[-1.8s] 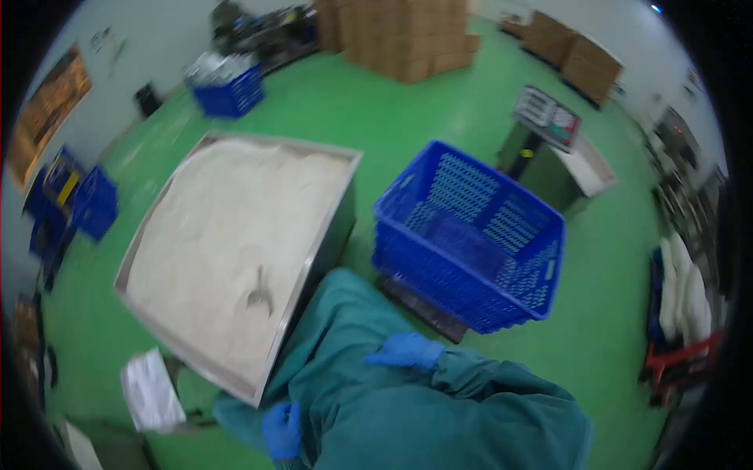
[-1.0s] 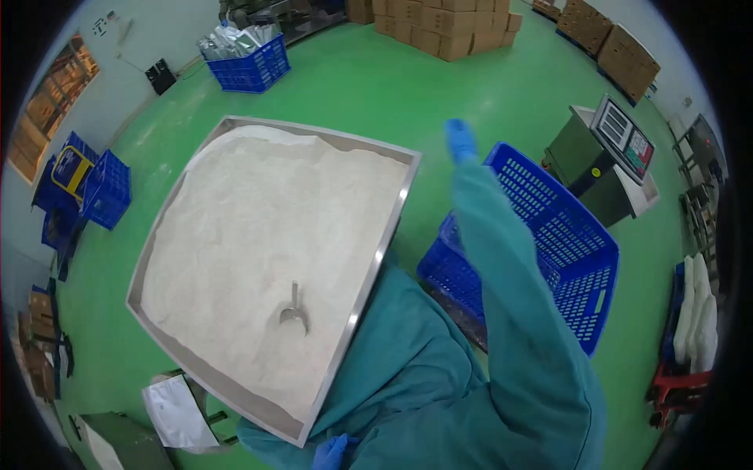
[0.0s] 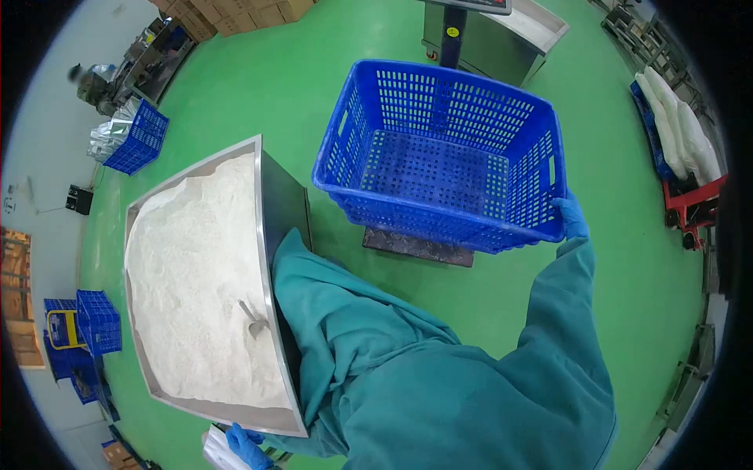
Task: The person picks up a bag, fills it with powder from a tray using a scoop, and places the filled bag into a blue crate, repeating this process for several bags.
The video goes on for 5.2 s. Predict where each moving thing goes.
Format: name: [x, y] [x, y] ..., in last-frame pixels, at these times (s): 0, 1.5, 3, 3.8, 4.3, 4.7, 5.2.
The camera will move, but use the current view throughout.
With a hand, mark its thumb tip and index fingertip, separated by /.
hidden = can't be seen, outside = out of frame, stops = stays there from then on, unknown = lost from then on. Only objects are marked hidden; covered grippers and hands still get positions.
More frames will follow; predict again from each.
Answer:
blue plastic crate: [440, 159] [441, 146] [412, 124] [406, 138] [399, 132] [401, 142] [404, 142]
left hand: [231, 423]/[241, 431] [245, 382]/[256, 391] unknown

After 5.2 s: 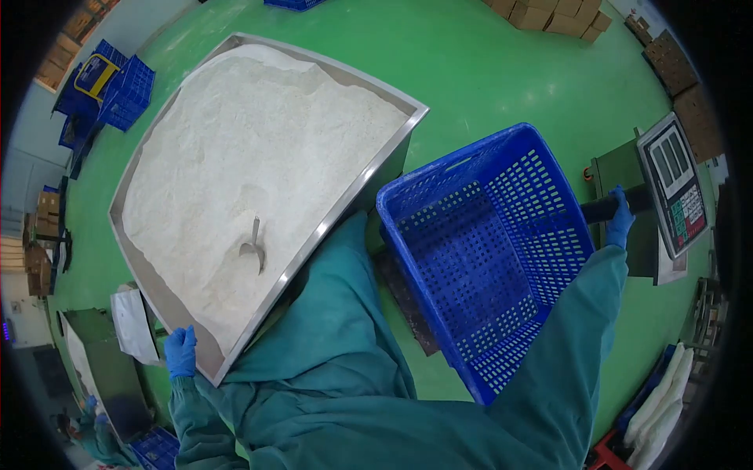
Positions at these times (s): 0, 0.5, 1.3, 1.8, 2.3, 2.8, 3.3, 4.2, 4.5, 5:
blue plastic crate: [482, 253] [484, 256] [505, 269] [505, 269] [505, 269] [505, 269] [505, 269] [506, 277] stops
left hand: [190, 328]/[191, 343] [204, 314]/[204, 328] unknown

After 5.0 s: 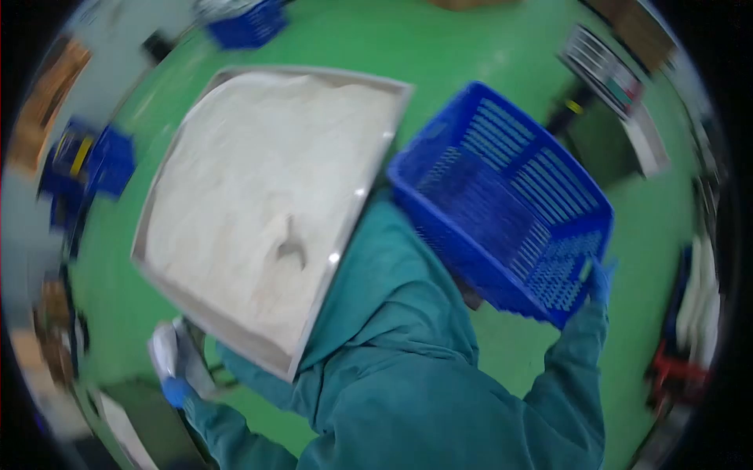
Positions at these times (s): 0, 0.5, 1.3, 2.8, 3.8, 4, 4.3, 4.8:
blue plastic crate: [501, 206] [477, 177] stops
metal scoop: [289, 248] [294, 251] [238, 128] [187, 229] [298, 244] [279, 203] [237, 208] [320, 247]
silver foil bag: [165, 350] [147, 275] [160, 243] [149, 261] [172, 243] [185, 260] [194, 292] [197, 259]
left hand: [173, 371]/[171, 378] [150, 308]/[152, 315] [167, 285]/[155, 270] [163, 297]/[149, 287] [183, 266]/[176, 264] [210, 248]/[206, 253] [184, 253]/[191, 256] [186, 258]/[190, 261]
right hand: [593, 256]/[607, 251] [263, 242]/[269, 233] [228, 145]/[224, 138] [178, 231]/[174, 230] [268, 232]/[276, 227] [244, 203]/[251, 196] [202, 219]/[204, 214] [294, 252]/[299, 247]

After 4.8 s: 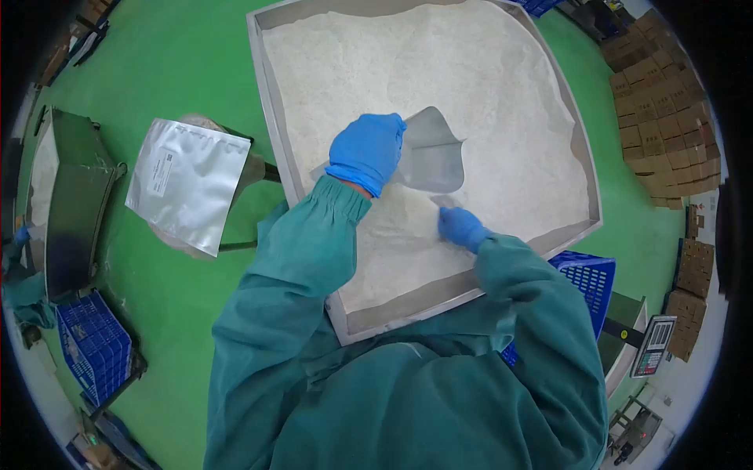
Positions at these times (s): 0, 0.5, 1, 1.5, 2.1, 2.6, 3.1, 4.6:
metal scoop: [428, 214] [457, 148] [431, 208] [501, 156] [439, 197] stops
silver foil bag: [418, 155] [412, 177] [422, 150] [416, 153] [419, 159] [532, 290] [549, 399] [593, 266]
left hand: [399, 130]/[390, 132] [421, 133]/[413, 139] [404, 132]/[395, 134] [407, 125]/[400, 131] [400, 142]/[385, 141] [455, 282]/[399, 298] [539, 338]/[490, 342] [350, 161]/[333, 180]
right hand: [441, 220]/[444, 218] [503, 163]/[500, 156] [438, 209]/[439, 203] [558, 173]/[560, 176] [450, 155]/[471, 160] [583, 250]/[576, 274] [627, 352]/[616, 348] [593, 259]/[589, 263]

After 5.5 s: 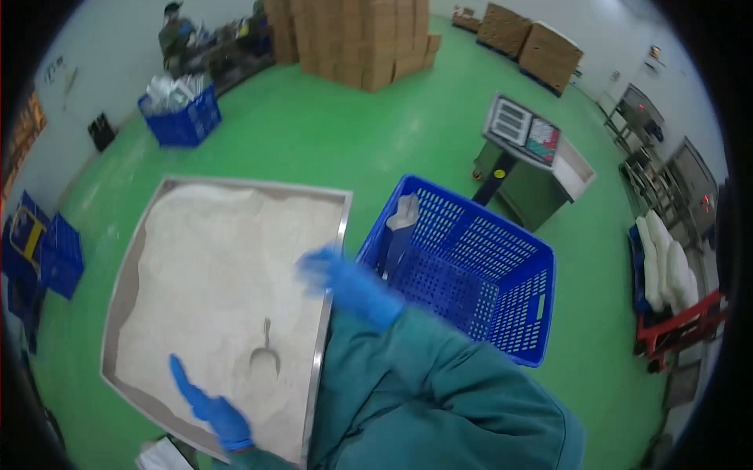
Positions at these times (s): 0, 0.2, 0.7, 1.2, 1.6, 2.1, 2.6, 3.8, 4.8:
metal scoop: [266, 356] [266, 356] [266, 356] [259, 359] [211, 237] [271, 363] [209, 357] [202, 342] [207, 341]
silver foil bag: [165, 457] [165, 457] outside outside outside [148, 379] [198, 407] [188, 401] [184, 413]
left hand: [207, 377]/[176, 360] [239, 389]/[204, 369] outside outside outside [151, 430]/[133, 418] [169, 391]/[175, 393] [164, 392]/[168, 395] [164, 397]/[168, 400]
right hand: [325, 255]/[307, 258] [227, 396]/[197, 385] [220, 333]/[236, 335] [255, 347]/[251, 345] [224, 234]/[212, 226] [261, 356]/[257, 350] [191, 371]/[191, 364] [169, 364]/[172, 352] [164, 367]/[168, 356]

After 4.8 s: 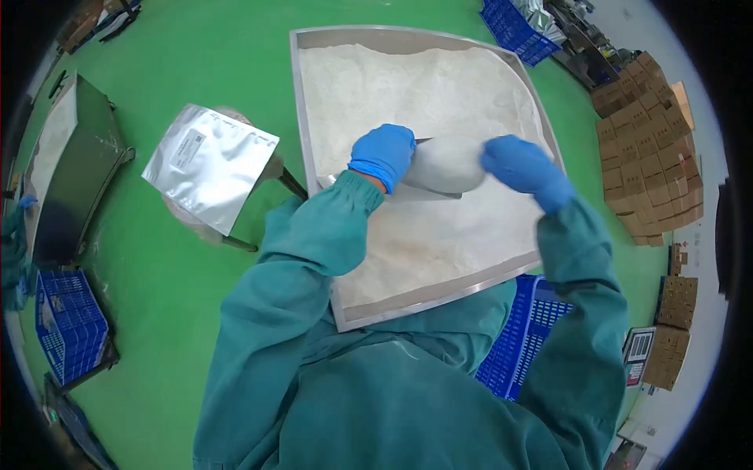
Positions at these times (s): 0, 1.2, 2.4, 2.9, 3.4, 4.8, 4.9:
metal scoop: [447, 164] [419, 219] [419, 219] [419, 219] [419, 219] [420, 201] [428, 181]
silver foil bag: [406, 176] [475, 309] [576, 333] [546, 303] [562, 309] stops
left hand: [411, 143]/[400, 147] [437, 355]/[423, 345] [420, 149]/[403, 161] [405, 166]/[392, 177] [586, 270]/[579, 219] [236, 185]/[231, 190] [219, 183]/[212, 185]
right hand: [489, 156]/[492, 155] [534, 301]/[529, 314] [590, 333]/[584, 338] [569, 298]/[564, 306] [590, 275]/[575, 257] [452, 200]/[451, 189] [459, 192]/[461, 184]

